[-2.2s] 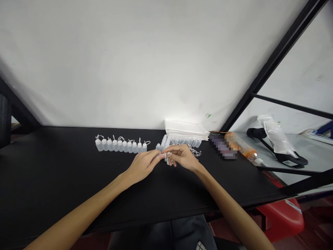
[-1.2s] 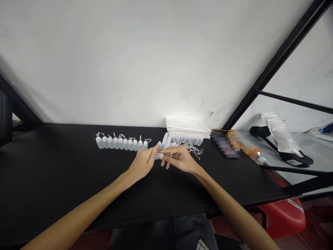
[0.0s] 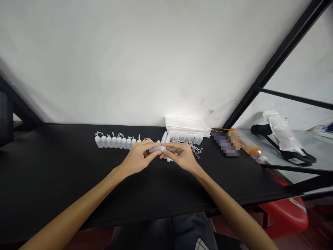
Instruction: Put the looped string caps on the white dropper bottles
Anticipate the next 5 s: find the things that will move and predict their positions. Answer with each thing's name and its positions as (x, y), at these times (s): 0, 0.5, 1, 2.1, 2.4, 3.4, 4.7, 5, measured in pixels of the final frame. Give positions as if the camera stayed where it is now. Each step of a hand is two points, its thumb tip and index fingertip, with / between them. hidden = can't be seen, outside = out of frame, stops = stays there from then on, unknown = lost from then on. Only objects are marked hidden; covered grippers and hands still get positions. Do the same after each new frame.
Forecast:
white dropper bottle: (157, 149) (158, 150) (159, 150) (158, 150) (159, 149) (161, 156) (161, 152) (161, 150)
white nozzle cap: hidden hidden hidden hidden hidden hidden (170, 153) (172, 147)
left hand: (160, 151)/(163, 149) (159, 151)/(165, 147) (158, 151)/(164, 147) (153, 151)/(165, 149) (156, 151)/(163, 147) (161, 153)/(170, 154) (162, 154)/(163, 155) (162, 154)/(163, 153)
right hand: (163, 152)/(160, 147) (164, 152)/(162, 149) (164, 153)/(159, 147) (164, 152)/(164, 150) (165, 150)/(162, 148) (163, 152)/(165, 163) (171, 156)/(169, 158) (171, 151)/(172, 153)

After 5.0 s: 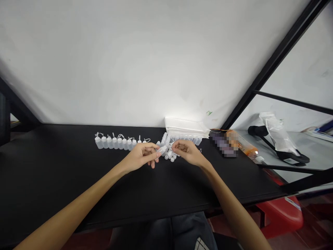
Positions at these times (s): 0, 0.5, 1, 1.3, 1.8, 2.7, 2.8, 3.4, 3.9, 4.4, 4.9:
white nozzle cap: (172, 147) (170, 147) (168, 153) stops
right hand: (171, 152)/(172, 154) (174, 143)/(175, 146) (169, 151)/(169, 151) (168, 155)/(166, 152) (166, 150)/(167, 155) (166, 152)/(166, 155) (165, 150)/(167, 159) (165, 151)/(167, 156) (167, 150)/(169, 156) (168, 152)/(169, 159) (168, 152)/(169, 160)

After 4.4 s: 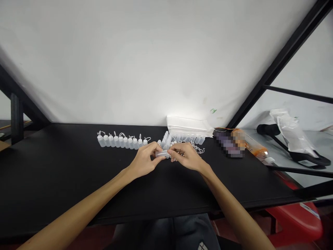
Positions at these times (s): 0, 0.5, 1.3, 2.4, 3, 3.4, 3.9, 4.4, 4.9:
white nozzle cap: (168, 154) (167, 152) (167, 150) (160, 150) (160, 152) stops
left hand: (165, 155)/(162, 155) (162, 154)/(161, 154) (162, 155)/(163, 149) (163, 153)/(157, 157) (162, 153)/(164, 157) (163, 154)/(164, 159) (163, 155)/(164, 160) (164, 155)/(164, 161) (163, 156)/(166, 158)
right hand: (168, 151)/(170, 158) (168, 151)/(170, 159) (169, 148)/(171, 158) (170, 145)/(168, 142) (167, 148)/(167, 148) (166, 149)/(167, 150) (167, 150)/(164, 149) stops

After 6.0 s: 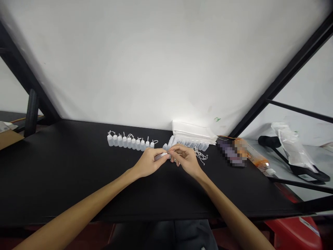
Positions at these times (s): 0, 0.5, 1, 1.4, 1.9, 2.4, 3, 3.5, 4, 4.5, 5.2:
white dropper bottle: (160, 156) (145, 141) (160, 145) (157, 151) (157, 149) stops
white looped string cap: (169, 153) (152, 138) (167, 139) (159, 144) (160, 142) (159, 142) (157, 142) (158, 141) stops
white nozzle cap: (164, 154) (149, 139) (164, 141) (158, 147) (159, 144) stops
left hand: (168, 155)/(169, 160) (148, 129)/(150, 148) (148, 132)/(148, 148) (146, 131)/(144, 146) (148, 133)/(146, 146) (150, 135)/(148, 144) (148, 141)/(156, 142) (150, 139)/(155, 140) (155, 143)/(161, 142) (164, 157)/(168, 159) (169, 160)/(171, 155)
right hand: (169, 152)/(168, 153) (154, 136)/(153, 139) (169, 136)/(168, 139) (160, 144)/(158, 147) (160, 141)/(158, 144) (160, 141)/(158, 143) (158, 141)/(156, 142) (159, 140)/(157, 141) (190, 134)/(187, 136) (175, 149)/(173, 147) (171, 157)/(171, 156)

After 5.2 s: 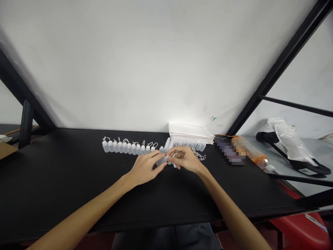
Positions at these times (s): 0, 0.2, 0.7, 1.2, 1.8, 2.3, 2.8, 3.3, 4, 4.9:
white looped string cap: hidden hidden hidden (187, 152) (181, 149) (168, 155) stops
right hand: (166, 160)/(166, 158) (179, 150)/(178, 152) (189, 155)/(188, 155) (189, 152)/(188, 154) (180, 150)/(181, 152) (167, 155)/(169, 157) (168, 157)/(165, 158) (167, 157)/(163, 156) stops

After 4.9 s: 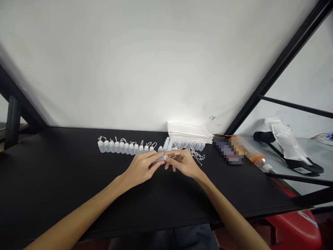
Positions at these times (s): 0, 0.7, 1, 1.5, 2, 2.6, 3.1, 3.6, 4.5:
right hand: (165, 159)/(161, 158) (166, 159)/(165, 155) (168, 158)/(167, 156) (169, 160)/(169, 157) (170, 160)/(169, 157) (169, 158)/(165, 154) (167, 159)/(161, 154) (168, 160)/(163, 156) (168, 159)/(164, 156)

